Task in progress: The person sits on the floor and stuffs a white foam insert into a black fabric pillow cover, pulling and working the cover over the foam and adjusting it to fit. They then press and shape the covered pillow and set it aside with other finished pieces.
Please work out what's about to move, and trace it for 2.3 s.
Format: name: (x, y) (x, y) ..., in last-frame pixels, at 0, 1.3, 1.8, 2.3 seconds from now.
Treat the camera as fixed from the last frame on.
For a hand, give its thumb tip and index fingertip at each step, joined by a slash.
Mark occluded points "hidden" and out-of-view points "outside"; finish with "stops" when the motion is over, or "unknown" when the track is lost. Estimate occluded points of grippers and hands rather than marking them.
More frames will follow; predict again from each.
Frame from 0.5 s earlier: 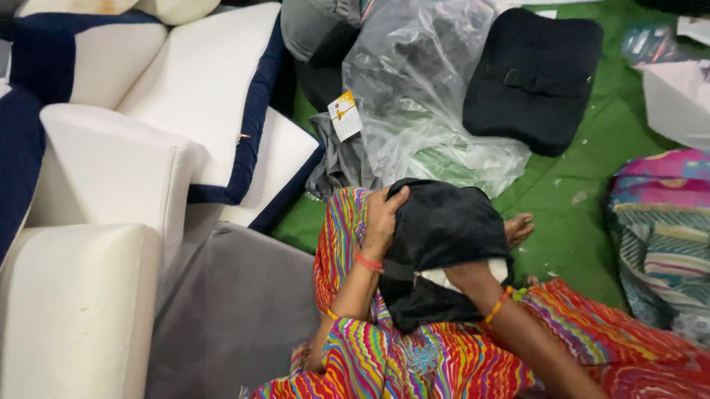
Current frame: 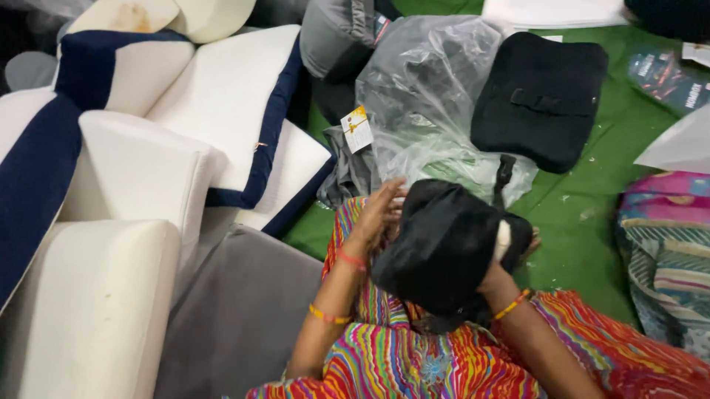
black pillow cover with white foam insert: (446, 250) (440, 232) (450, 246) (450, 223)
left hand: (389, 183)/(412, 193) (413, 174)/(411, 188) (446, 180)/(431, 186) (435, 176)/(423, 176)
right hand: (434, 258)/(436, 222) (483, 222)/(447, 210) (465, 225)/(441, 207) (430, 209)/(435, 191)

